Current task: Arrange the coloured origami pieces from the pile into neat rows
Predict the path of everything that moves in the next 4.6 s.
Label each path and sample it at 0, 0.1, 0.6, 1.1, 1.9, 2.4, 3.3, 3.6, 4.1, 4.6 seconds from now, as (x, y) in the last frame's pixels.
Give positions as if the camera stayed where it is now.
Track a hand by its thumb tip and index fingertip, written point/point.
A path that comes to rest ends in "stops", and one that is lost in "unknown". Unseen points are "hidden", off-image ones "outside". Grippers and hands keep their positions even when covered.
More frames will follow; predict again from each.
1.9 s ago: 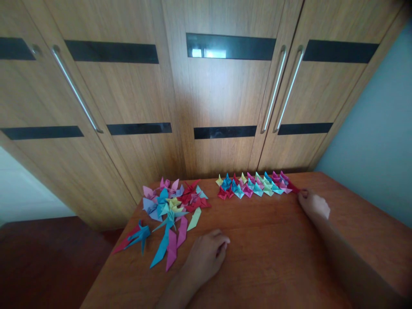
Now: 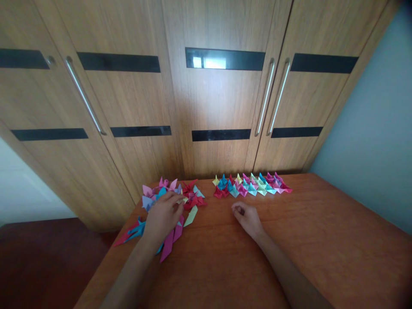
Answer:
yellow origami boat: (184, 201) (191, 196) (218, 220) (246, 192) (291, 195) (288, 193) stops
left hand: (184, 202)/(186, 199) (187, 200)/(191, 197) (208, 220)/(212, 217) (210, 223)/(213, 219) (211, 226)/(216, 225) (211, 228)/(217, 226) (211, 228)/(217, 227) (210, 228)/(216, 225) (186, 199)/(188, 198) (179, 198)/(179, 203)
right hand: (235, 210)/(232, 211) (235, 210)/(232, 211) (225, 220)/(223, 221) (254, 199)/(253, 201) (293, 200)/(298, 202) (290, 198)/(294, 200) (265, 193)/(265, 194) (235, 207)/(234, 212) stops

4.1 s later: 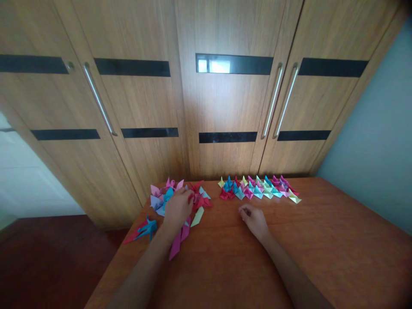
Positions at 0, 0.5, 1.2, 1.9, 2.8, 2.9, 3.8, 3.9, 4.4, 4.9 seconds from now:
yellow origami boat: hidden hidden (221, 209) (244, 202) (289, 199) stops
red origami boat: (205, 203) (205, 203) (205, 203) (205, 203) (205, 203) (205, 203) (205, 203) (205, 203) (208, 199) (212, 194)
left hand: (194, 199)/(196, 198) (186, 198)/(186, 203) (214, 205)/(213, 205) (222, 215)/(221, 220) (224, 221)/(225, 227) (224, 221)/(225, 227) (222, 222)/(224, 222) (220, 220)/(223, 217) (209, 205)/(214, 202) (212, 196)/(213, 193)
right hand: (241, 209)/(240, 214) (241, 208)/(241, 215) (239, 212)/(236, 208) (252, 206)/(251, 205) (293, 204)/(295, 204) (292, 203)/(294, 203) (260, 202)/(259, 205) (253, 206)/(253, 211) (251, 210)/(251, 215) (251, 211)/(250, 214)

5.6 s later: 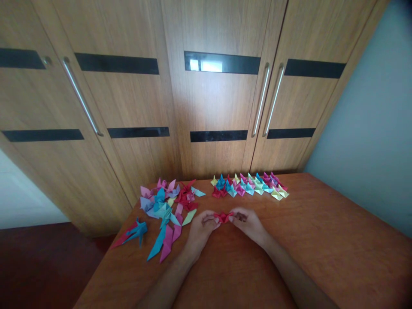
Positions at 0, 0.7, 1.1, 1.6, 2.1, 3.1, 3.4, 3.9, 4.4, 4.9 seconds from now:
red origami boat: (223, 218) (270, 197) stops
red origami boat: (189, 205) (189, 205) (189, 205) (189, 205) (189, 205) (189, 205) (193, 206) (224, 217) (225, 221) (263, 194)
left hand: (219, 219)/(217, 216) (219, 220)/(220, 222) (219, 221)/(220, 223) (219, 220)/(221, 223) (217, 218)/(220, 219) (186, 209)/(188, 208) (189, 208)/(191, 210) (217, 220)/(221, 217) (218, 223)/(222, 217) (215, 222)/(216, 207)
right hand: (230, 219)/(229, 218) (273, 202)/(276, 203) (271, 201)/(274, 203) (270, 200)/(273, 201) (249, 202)/(250, 202) (240, 208)/(239, 213) (240, 209)/(240, 214) (240, 213)/(236, 212) (232, 219)/(233, 221) (265, 196)/(266, 197)

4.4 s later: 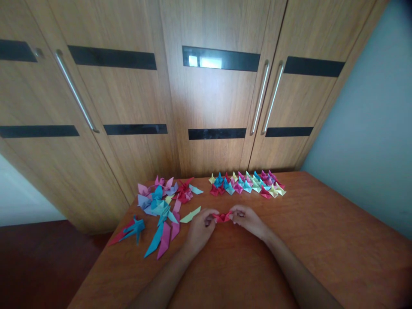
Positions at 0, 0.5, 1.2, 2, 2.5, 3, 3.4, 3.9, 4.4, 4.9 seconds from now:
red origami boat: (223, 218) (261, 191) (257, 194) stops
red origami boat: (183, 189) (183, 189) (183, 189) (183, 189) (183, 189) (186, 192) (199, 199) (220, 222) (232, 206) (247, 197)
left hand: (215, 220)/(219, 214) (213, 219)/(213, 205) (214, 222)/(216, 207) (201, 206)/(204, 198) (179, 191)/(184, 190) (180, 196)/(182, 198) (190, 198)/(193, 200) (211, 219)/(215, 221) (212, 223)/(216, 226) (213, 225)/(217, 228)
right hand: (229, 216)/(230, 218) (263, 194)/(263, 195) (259, 199)/(262, 201) (238, 209)/(239, 214) (238, 210)/(239, 215) (238, 210)/(239, 215) (236, 209)/(236, 214) (228, 221)/(227, 219) (237, 207)/(237, 211) (249, 200)/(253, 202)

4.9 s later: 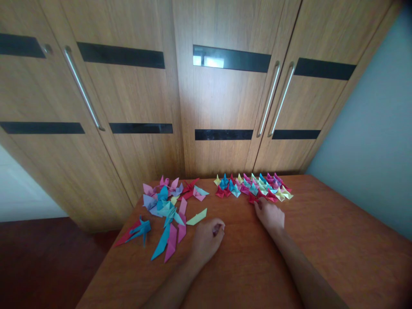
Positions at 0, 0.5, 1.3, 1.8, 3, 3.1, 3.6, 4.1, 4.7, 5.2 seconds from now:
left hand: (221, 228)/(225, 231) (221, 228)/(226, 232) (222, 229)/(226, 231) (222, 229)/(226, 231) (222, 229)/(226, 232) (222, 229)/(226, 232) (222, 228)/(226, 231) (222, 229)/(226, 232) (222, 229)/(226, 232) (204, 205)/(207, 202)
right hand: (256, 203)/(259, 205) (258, 205)/(261, 207) (251, 192)/(251, 191) (250, 191)/(251, 193) (248, 191)/(249, 191) (251, 190)/(251, 190) (260, 204)/(265, 206) (259, 203)/(261, 204) (255, 200)/(258, 200) (243, 209)/(245, 216)

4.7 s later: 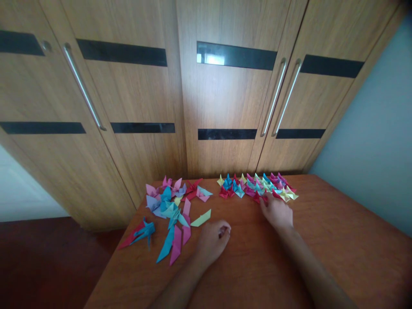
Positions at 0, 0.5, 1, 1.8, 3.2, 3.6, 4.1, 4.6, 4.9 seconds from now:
pink origami boat: (203, 197) hidden hidden (236, 225) (252, 192) (252, 192) (249, 198) stops
left hand: (227, 230)/(231, 233) (209, 206)/(211, 203) (209, 201)/(208, 198) (228, 229)/(234, 227) (255, 200)/(255, 201) (253, 200)/(254, 201) (238, 205)/(239, 204) (176, 195)/(176, 192) (179, 195)/(179, 193)
right hand: (260, 200)/(263, 201) (248, 210)/(250, 217) (248, 211)/(250, 218) (242, 222)/(239, 224) (259, 215)/(258, 217) (260, 215)/(259, 217) (256, 216)/(256, 219) (247, 219)/(248, 224) (246, 218)/(247, 223)

